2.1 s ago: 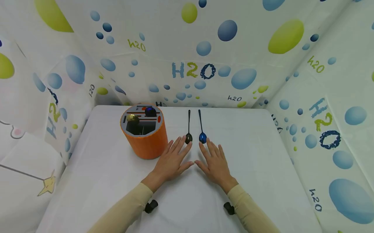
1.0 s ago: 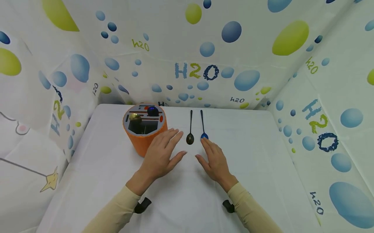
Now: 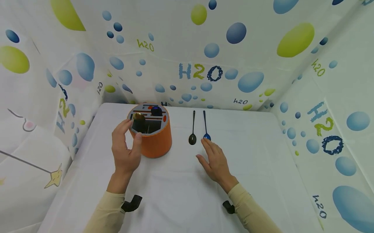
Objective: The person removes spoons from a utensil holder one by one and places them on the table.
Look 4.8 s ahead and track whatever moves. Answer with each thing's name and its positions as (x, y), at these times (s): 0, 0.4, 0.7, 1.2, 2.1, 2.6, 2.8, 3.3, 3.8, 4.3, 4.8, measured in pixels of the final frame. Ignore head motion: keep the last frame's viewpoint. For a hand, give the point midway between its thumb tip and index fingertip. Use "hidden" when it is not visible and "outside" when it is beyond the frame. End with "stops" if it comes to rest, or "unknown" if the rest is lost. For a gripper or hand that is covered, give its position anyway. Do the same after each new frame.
right hand: (195, 147) (193, 145) (186, 140) (178, 130) (167, 118) (162, 116) (160, 117) (154, 114) (154, 112) (153, 112) (150, 110)

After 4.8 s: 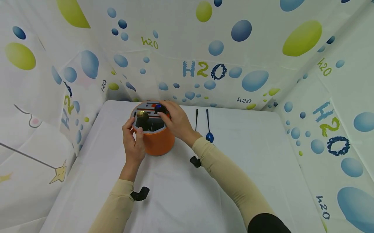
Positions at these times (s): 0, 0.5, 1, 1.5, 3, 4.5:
purple metal spoon: (160, 109) (159, 109) (159, 109) (160, 109) (161, 105) (162, 101)
right hand: (154, 108) (153, 107) (152, 107) (153, 107) (154, 101) (155, 94)

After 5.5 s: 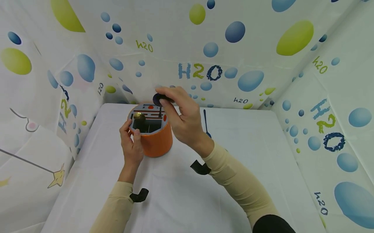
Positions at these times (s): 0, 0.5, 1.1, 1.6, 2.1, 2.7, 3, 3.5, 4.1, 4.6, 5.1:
purple metal spoon: (160, 105) (166, 113) (170, 119) (172, 126) (176, 136) (179, 145) (179, 150) (179, 154) (179, 161) (180, 163) (180, 165)
right hand: (154, 96) (162, 103) (166, 107) (168, 114) (172, 123) (173, 128) (174, 130) (174, 134) (175, 139) (176, 142) (176, 144)

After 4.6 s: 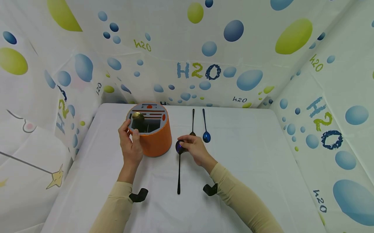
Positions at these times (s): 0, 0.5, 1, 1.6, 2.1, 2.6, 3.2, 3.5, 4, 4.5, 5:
purple metal spoon: (179, 162) (180, 164) (180, 167) (180, 169) stops
right hand: (175, 141) (175, 143) (175, 146) (175, 148) (175, 149) (175, 150) (176, 151) (177, 152) stops

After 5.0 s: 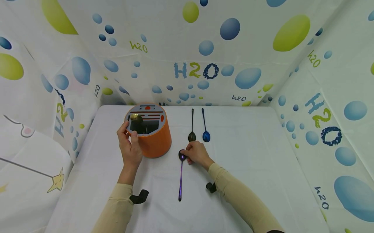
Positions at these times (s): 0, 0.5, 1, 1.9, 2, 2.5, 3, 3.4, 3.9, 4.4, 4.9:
right hand: (179, 152) (179, 151) (177, 147) (172, 140) (171, 139) (169, 138) (167, 136) (163, 135) (158, 134) (154, 131) (150, 127)

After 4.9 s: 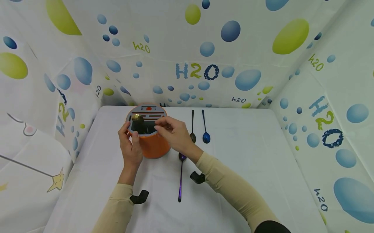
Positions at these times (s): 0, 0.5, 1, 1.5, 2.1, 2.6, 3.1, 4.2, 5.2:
right hand: (152, 126) (148, 124) (144, 122) (141, 120) (137, 119) (136, 120) (135, 119) (131, 121) (135, 126)

